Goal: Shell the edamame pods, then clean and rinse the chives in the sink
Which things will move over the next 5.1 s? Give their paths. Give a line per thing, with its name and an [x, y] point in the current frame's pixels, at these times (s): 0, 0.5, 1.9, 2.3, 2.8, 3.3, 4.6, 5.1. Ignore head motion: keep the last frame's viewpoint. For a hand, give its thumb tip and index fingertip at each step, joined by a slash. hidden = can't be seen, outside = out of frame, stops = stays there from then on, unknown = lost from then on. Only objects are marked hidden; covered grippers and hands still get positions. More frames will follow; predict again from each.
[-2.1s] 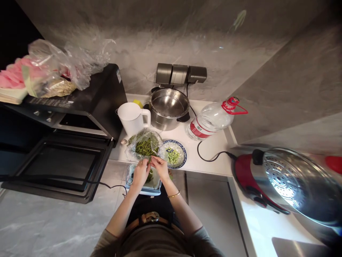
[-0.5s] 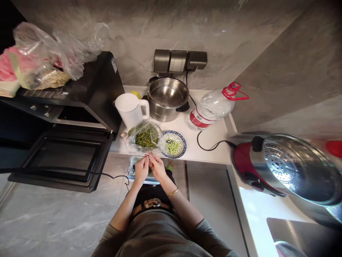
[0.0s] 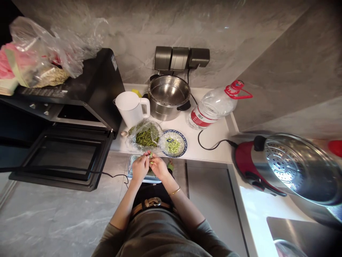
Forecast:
green edamame pod: [150, 155] [149, 157] [145, 162] hidden hidden hidden hidden hidden
left hand: [147, 157]/[148, 159] [149, 158]/[149, 163] [147, 164]/[147, 162] [146, 146]/[148, 144] [147, 147]/[147, 144] [148, 145]/[148, 146] [147, 153]/[149, 155] [147, 151]/[150, 155]
right hand: [151, 159]/[150, 153] [151, 157]/[151, 157] [175, 142]/[174, 140] [158, 146]/[153, 142] [159, 146]/[158, 144] [154, 148]/[150, 146] [149, 147]/[149, 148] [148, 147]/[147, 147]

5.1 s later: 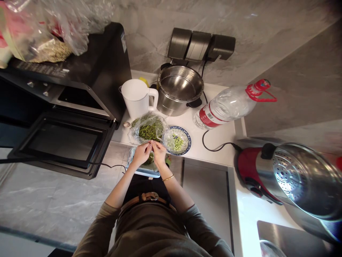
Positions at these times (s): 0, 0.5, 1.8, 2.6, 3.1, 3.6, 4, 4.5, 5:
green edamame pod: hidden [146, 134] [154, 148] [153, 150] [149, 154] hidden hidden hidden hidden
green edamame pod: hidden hidden hidden hidden hidden hidden [145, 130] [152, 144] [153, 156]
left hand: [150, 146]/[152, 150] [146, 134]/[148, 135] [153, 149]/[153, 155] [152, 152]/[151, 156] [149, 153]/[148, 156] [144, 134]/[146, 135] [145, 133]/[148, 130] [151, 144]/[150, 143] [151, 159]/[152, 160]
right hand: [151, 141]/[150, 142] [156, 140]/[154, 141] [155, 148]/[154, 152] [162, 147]/[160, 145] [178, 143]/[178, 137] [167, 147]/[163, 142] [162, 144]/[161, 140] [156, 144]/[155, 143] [152, 154]/[154, 155]

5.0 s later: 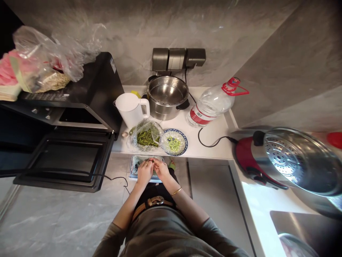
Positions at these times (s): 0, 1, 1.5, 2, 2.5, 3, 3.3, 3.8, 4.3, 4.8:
green edamame pod: [153, 161] [152, 162] [150, 163] [149, 163] [149, 163] [149, 164] [150, 166] [143, 164] [148, 154] hidden
left hand: [152, 163]/[153, 165] [151, 165]/[153, 167] [148, 164]/[151, 170] [149, 165]/[150, 168] [148, 163]/[149, 164] [148, 164]/[148, 166] [148, 165]/[148, 169] [143, 165]/[142, 169] [149, 154]/[148, 155] [149, 146]/[149, 145]
right hand: [152, 158]/[153, 159] [152, 161]/[151, 162] [151, 163]/[150, 163] [150, 162]/[150, 164] [150, 163]/[149, 162] [150, 164]/[150, 162] [149, 166]/[152, 166] [158, 163]/[157, 159] [176, 141]/[175, 138] [158, 147]/[154, 145]

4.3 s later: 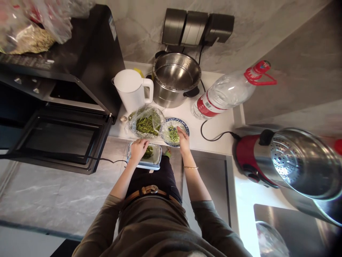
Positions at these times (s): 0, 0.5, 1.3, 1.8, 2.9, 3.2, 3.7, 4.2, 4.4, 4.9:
left hand: [147, 141]/[147, 142] [148, 133]/[148, 132] [149, 149]/[148, 149] [149, 154]/[149, 157] [146, 155]/[146, 161] [146, 154]/[145, 157] [147, 155]/[146, 157] [147, 156]/[148, 159] stops
right hand: [178, 131]/[177, 128] [158, 135]/[153, 133] [151, 146]/[152, 149] [150, 150]/[150, 150] [150, 152]/[151, 154] [149, 152]/[147, 150] stops

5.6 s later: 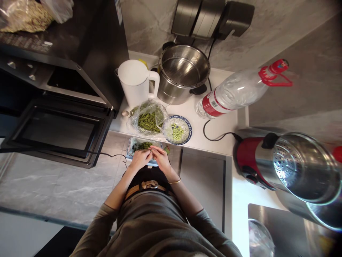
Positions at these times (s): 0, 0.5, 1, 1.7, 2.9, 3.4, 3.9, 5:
green edamame pod: hidden hidden hidden [154, 128] [153, 147] [152, 146] [151, 147] [149, 148]
left hand: [150, 153]/[149, 156] [147, 150]/[142, 156] [151, 127]/[152, 128] [154, 129]/[154, 128] [153, 147]/[151, 157] [150, 147]/[150, 155] [150, 146]/[148, 156] [148, 150]/[148, 153]
right hand: [152, 149]/[151, 147] [178, 135]/[176, 132] [164, 133]/[164, 131] [149, 151]/[148, 148] [155, 144]/[150, 145] [152, 143]/[151, 144] unknown

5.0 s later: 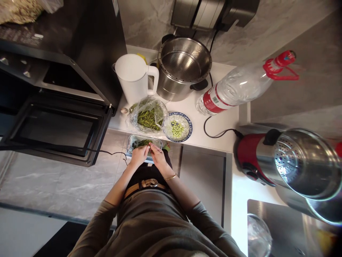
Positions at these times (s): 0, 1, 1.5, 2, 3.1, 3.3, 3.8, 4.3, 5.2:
green edamame pod: hidden hidden hidden hidden [155, 134] [153, 140] [152, 145] [151, 144] [150, 147]
left hand: [148, 147]/[148, 150] [143, 146]/[143, 150] [146, 147]/[143, 149] [158, 123]/[160, 118] [154, 135]/[154, 133] [153, 142]/[152, 140] [151, 148]/[151, 150] [151, 149]/[151, 153] [150, 151]/[149, 152]
right hand: [150, 146]/[151, 144] [151, 149]/[150, 144] [180, 129]/[178, 126] [165, 126]/[161, 118] [157, 133]/[156, 133] [155, 138]/[154, 139] [153, 143]/[153, 144] [154, 144]/[151, 144] [150, 146]/[152, 150]

